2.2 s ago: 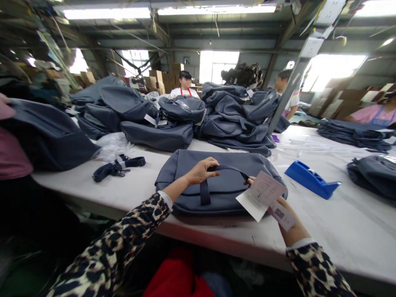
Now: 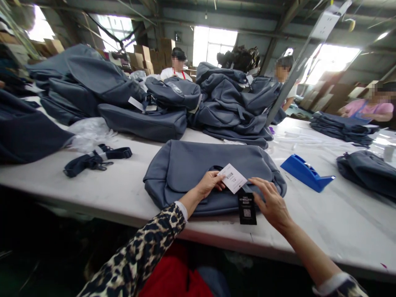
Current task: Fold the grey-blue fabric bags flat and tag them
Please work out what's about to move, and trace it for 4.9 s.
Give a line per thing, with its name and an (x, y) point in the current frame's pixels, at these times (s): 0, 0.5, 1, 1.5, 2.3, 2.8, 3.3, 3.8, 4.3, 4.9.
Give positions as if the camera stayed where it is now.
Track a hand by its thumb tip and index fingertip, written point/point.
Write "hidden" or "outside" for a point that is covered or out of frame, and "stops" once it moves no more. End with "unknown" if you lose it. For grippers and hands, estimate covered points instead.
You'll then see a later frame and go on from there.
grey-blue fabric bag: (212, 175) (208, 176) (208, 176) (208, 176) (208, 176) (208, 176) (208, 176) (208, 176) (208, 176) (199, 182)
bunch of paper hang tags: (238, 187) (227, 178) (208, 172) (211, 174) (224, 169) (252, 177) (257, 188) (240, 192) (247, 187) (205, 196)
left hand: (229, 174)/(227, 178) (228, 175)/(227, 178) (223, 172)/(224, 178) (224, 173)/(224, 179) (235, 182)/(237, 172) (235, 189)/(235, 174) (225, 189)/(229, 176) (210, 189)/(216, 180) (216, 186)/(220, 170) (229, 205)/(242, 197)
right hand: (254, 195)/(247, 183) (246, 187)/(240, 186) (224, 181)/(222, 176) (227, 184)/(226, 169) (231, 175)/(232, 172) (247, 188)/(245, 177) (244, 207)/(251, 195) (204, 226)/(217, 202) (206, 225)/(214, 203) (263, 210)/(263, 194)

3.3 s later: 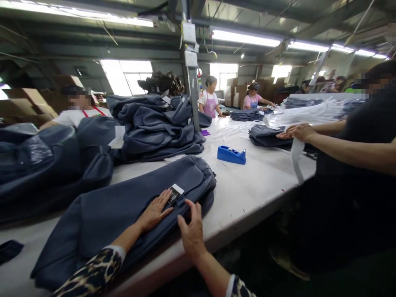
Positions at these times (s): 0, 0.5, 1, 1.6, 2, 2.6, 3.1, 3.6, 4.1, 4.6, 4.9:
grey-blue fabric bag: (130, 216) (130, 216) (130, 216) (104, 228) (105, 228) (104, 226) (107, 226) (91, 231) (94, 229) (98, 229) (101, 227)
bunch of paper hang tags: (174, 195) (160, 208) (145, 205) (35, 279) stops
left hand: (171, 208)/(172, 192) (151, 219)/(158, 205) (151, 213)/(153, 194) (169, 222)/(180, 207) (164, 228)/(178, 212) (162, 230)/(175, 210) (162, 226)/(174, 209) (158, 215)/(168, 203) (156, 208)/(164, 202) (161, 219)/(171, 206) (161, 229)/(173, 210)
right hand: (184, 215)/(187, 200) (147, 265)/(156, 229) (151, 262)/(154, 232) (198, 207)/(193, 194) (190, 215)/(182, 201) (191, 210)/(190, 204) (176, 218)/(183, 230) (182, 223)/(188, 224) (179, 220)/(180, 220) (179, 214)/(186, 220) (179, 216)/(188, 220)

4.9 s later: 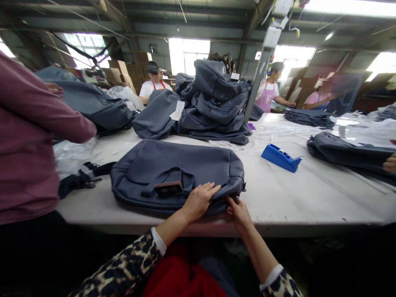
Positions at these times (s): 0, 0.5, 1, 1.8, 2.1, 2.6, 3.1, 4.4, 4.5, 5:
grey-blue fabric bag: (178, 176) (170, 178) (164, 178) (163, 179) (164, 180) (168, 177) (180, 180) (180, 175) (180, 175) (185, 170)
left hand: (208, 197)/(220, 187) (210, 191)/(219, 185) (210, 191)/(220, 186) (209, 193)/(221, 191) (207, 196)/(220, 192) (208, 200)/(221, 195) (216, 218)/(222, 203) (208, 199)/(213, 196) (208, 203)/(214, 193) (193, 158)/(188, 146)
right hand: (225, 194)/(229, 201) (231, 198)/(235, 198) (226, 198)/(226, 199) (227, 213)/(221, 207) (224, 217)/(222, 211) (223, 210)/(220, 212) (235, 224)/(227, 222) (223, 197)/(221, 192) (223, 195)/(221, 192) (228, 166)/(235, 147)

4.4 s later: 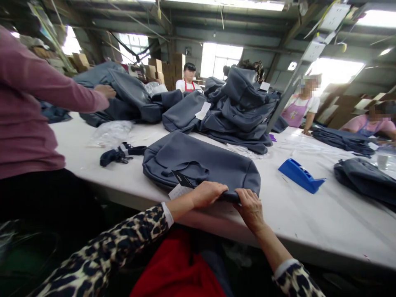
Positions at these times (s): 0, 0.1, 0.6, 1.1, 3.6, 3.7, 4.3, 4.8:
grey-blue fabric bag: (201, 167) (202, 167) (215, 163) (223, 180) hidden (214, 195) stops
left hand: (222, 195)/(227, 194) (222, 199)/(228, 191) (220, 153)/(217, 143) (252, 150)/(240, 139) unknown
right hand: (236, 197)/(235, 192) (236, 195)/(235, 192) (252, 166)/(260, 152) (284, 182)/(290, 179) unknown

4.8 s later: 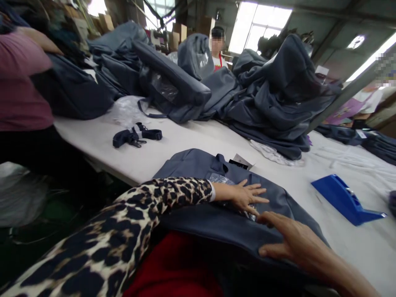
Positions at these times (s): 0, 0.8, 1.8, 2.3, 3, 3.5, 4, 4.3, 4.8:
grey-blue fabric bag: (232, 210) (237, 195) (216, 184) (204, 178) (194, 169) (192, 168) (191, 176) (191, 177) (189, 182)
left hand: (260, 215)/(268, 201) (188, 202)/(205, 198) (194, 217)/(202, 210) unknown
right hand: (263, 249)/(256, 222) (270, 231)/(262, 232) (196, 150)/(196, 142) (192, 157)/(196, 153) (192, 154)/(199, 157) (193, 157)/(194, 155) (192, 156)/(195, 155) (190, 156)/(194, 158) (188, 160)/(194, 162)

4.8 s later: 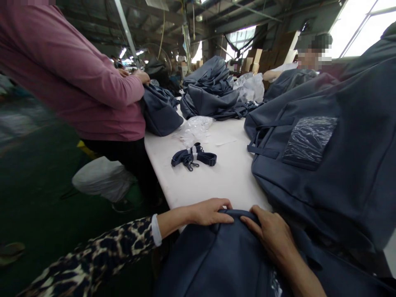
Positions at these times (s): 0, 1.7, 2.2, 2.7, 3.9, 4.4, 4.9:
grey-blue fabric bag: (238, 262) outside outside outside outside stops
left hand: (236, 222)/(233, 217) outside/(185, 257) outside outside/(244, 254) unknown

